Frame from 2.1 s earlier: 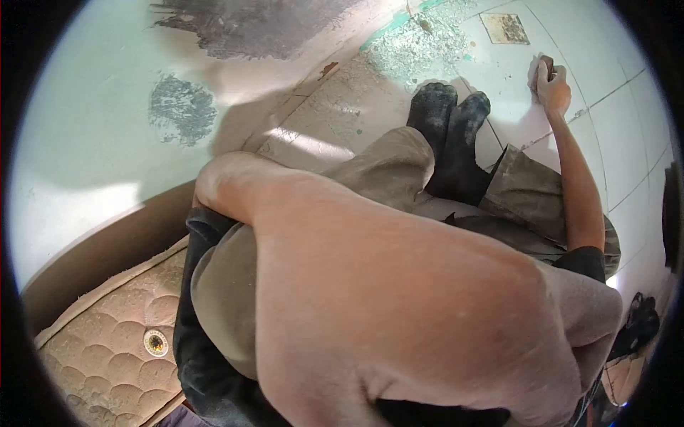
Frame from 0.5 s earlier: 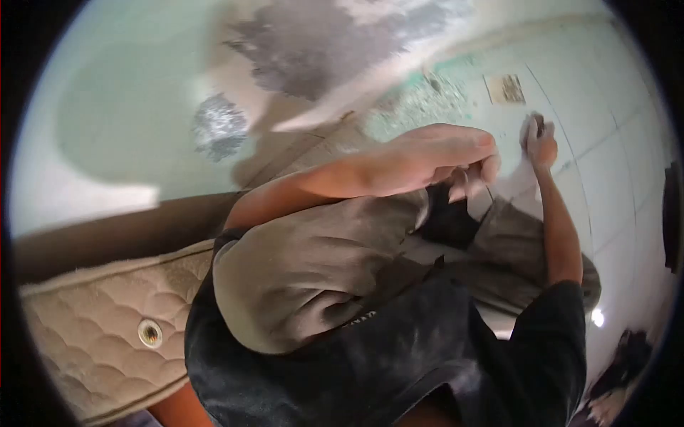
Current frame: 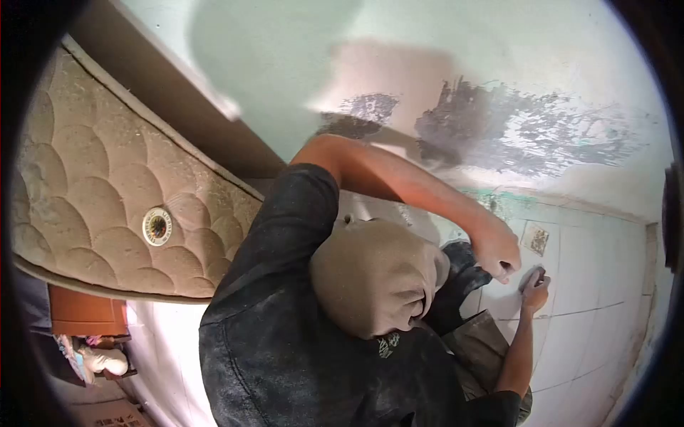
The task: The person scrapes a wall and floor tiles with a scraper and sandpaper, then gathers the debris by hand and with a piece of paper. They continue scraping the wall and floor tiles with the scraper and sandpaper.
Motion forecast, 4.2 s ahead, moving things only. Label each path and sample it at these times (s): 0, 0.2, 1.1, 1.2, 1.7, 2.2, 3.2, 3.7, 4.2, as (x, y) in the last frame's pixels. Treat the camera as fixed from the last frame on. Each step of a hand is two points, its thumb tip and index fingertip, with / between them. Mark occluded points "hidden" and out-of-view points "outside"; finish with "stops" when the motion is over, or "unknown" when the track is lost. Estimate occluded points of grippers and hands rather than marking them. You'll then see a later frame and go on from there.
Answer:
flat square of worn sandpaper: (537, 239) (537, 239) (537, 239) (537, 239) (579, 281) (577, 263) (637, 164) (652, 159) hidden
rolled brown sandpaper: (535, 279) (533, 272) (533, 272) (533, 272) (532, 275) (510, 278) (530, 199) (539, 212) (526, 210)
left hand: (501, 283)/(497, 270) (489, 295)/(489, 283) (502, 294)/(500, 292) (509, 288)/(508, 285) (534, 296)/(544, 297) (521, 288)/(526, 279) (563, 229)/(579, 212) (576, 234)/(587, 218) (559, 227)/(568, 208)
right hand: (536, 271)/(540, 277) (537, 281)/(543, 281) (526, 226)/(534, 228) (526, 222)/(533, 223) (582, 274)/(588, 272) (581, 263)/(583, 259) (621, 164)/(640, 153) (634, 150)/(654, 150) unknown

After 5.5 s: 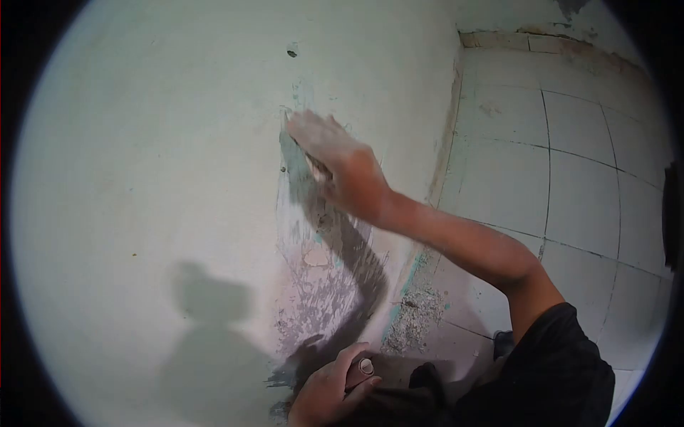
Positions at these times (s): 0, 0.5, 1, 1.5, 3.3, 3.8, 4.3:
flat square of worn sandpaper: (314, 160) (322, 190) (319, 129) (321, 156) hidden hidden (358, 239)
left hand: (379, 378)/(363, 350) (371, 384)/(357, 355) (364, 377)/(356, 356) (368, 384)/(359, 358) unknown
right hand: (316, 175)/(293, 136) (320, 180)/(303, 145) (322, 141)/(292, 104) (329, 153)/(300, 115) unknown

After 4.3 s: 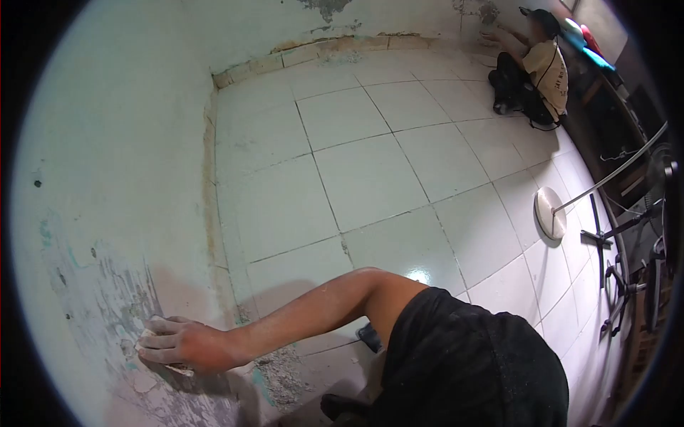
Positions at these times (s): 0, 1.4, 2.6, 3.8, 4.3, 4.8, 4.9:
flat square of worn sandpaper: (160, 347) (163, 360) (166, 346) (114, 311) (91, 240) (80, 242) (106, 299)
left hand: outside/(252, 426) outside outside outside outside outside outside
right hand: (182, 369)/(146, 351) (180, 373)/(140, 349) (177, 354)/(133, 331) (133, 312)/(96, 282) (114, 260)/(87, 220) (96, 255)/(73, 217) (126, 304)/(91, 272)

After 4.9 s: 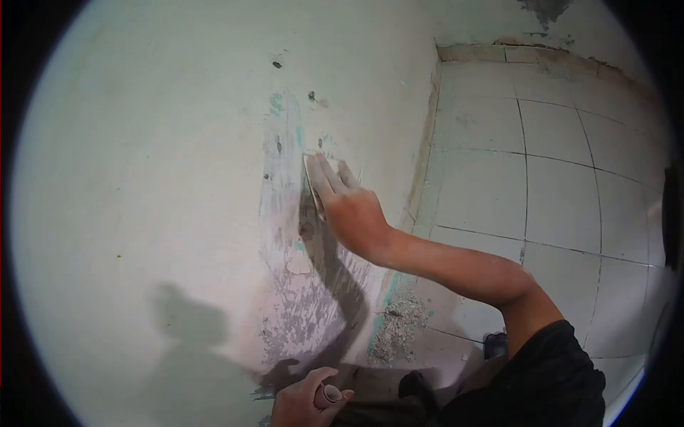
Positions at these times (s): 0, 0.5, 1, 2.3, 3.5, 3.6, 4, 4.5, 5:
flat square of worn sandpaper: (316, 184) (319, 168) (324, 124) (324, 123) (322, 128) (334, 216) (331, 200) (322, 216) (314, 154)
rolled brown sandpaper: (327, 396) (343, 399) (348, 399) (345, 397) (339, 395) (336, 399) stops
left hand: (351, 393)/(333, 371) (361, 397)/(345, 371) (367, 395)/(350, 370) (362, 394)/(345, 367) (359, 392)/(342, 368) stops
right hand: (332, 197)/(316, 155) (338, 182)/(323, 139) (338, 145)/(327, 103) (337, 142)/(322, 97) (332, 146)/(327, 105) (338, 226)/(336, 191) (339, 213)/(336, 174) (335, 225)/(320, 196) (327, 171)/(316, 137)

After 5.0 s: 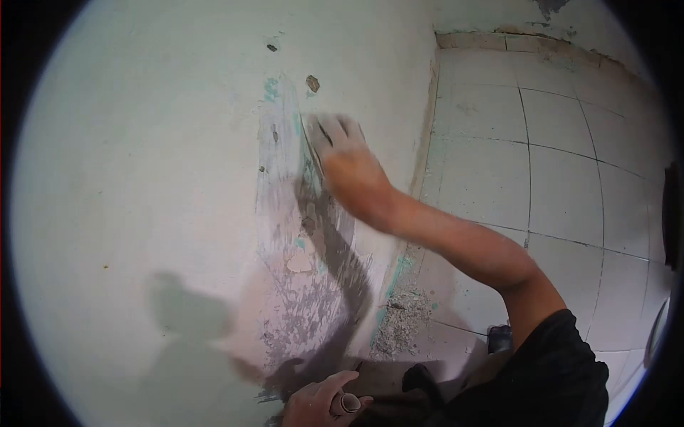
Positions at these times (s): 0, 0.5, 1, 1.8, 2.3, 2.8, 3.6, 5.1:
flat square of worn sandpaper: (313, 143) (321, 133) (319, 179) (324, 221) (336, 192) (361, 166) (359, 171) (363, 181)
left hand: (366, 400)/(347, 375) (367, 397)/(349, 374) (371, 400)/(353, 376) (369, 395)/(353, 367) (353, 393)/(349, 370) (358, 394)/(346, 367) (357, 403)/(343, 373) (385, 403)/(370, 378)
right hand: (328, 162)/(316, 125) (339, 145)/(322, 112) (334, 190)/(313, 155) (341, 240)/(323, 207) (349, 206)/(332, 171) (363, 197)/(358, 170) (361, 193)/(360, 153) (365, 201)/(355, 162)

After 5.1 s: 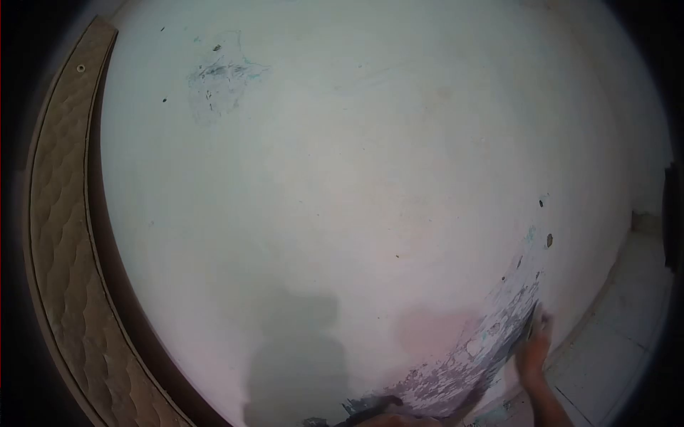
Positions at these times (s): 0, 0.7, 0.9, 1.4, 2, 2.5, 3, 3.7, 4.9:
flat square of worn sandpaper: (538, 320) (516, 339) (560, 280) (559, 287) (539, 303) (565, 279) (543, 301) (545, 293) (522, 351)
left hand: outside outside/(448, 426) outside/(452, 423) outside/(454, 419) outside/(443, 421) outside outside/(448, 420) outside/(456, 420) outside/(435, 426)
right hand: (529, 335)/(541, 305) (511, 356)/(523, 323) (551, 300)/(566, 273) (554, 307)/(555, 300) (539, 324)/(544, 293) (551, 312)/(558, 290) (541, 315)/(549, 285) (538, 318)/(545, 288) (525, 358)/(536, 340)

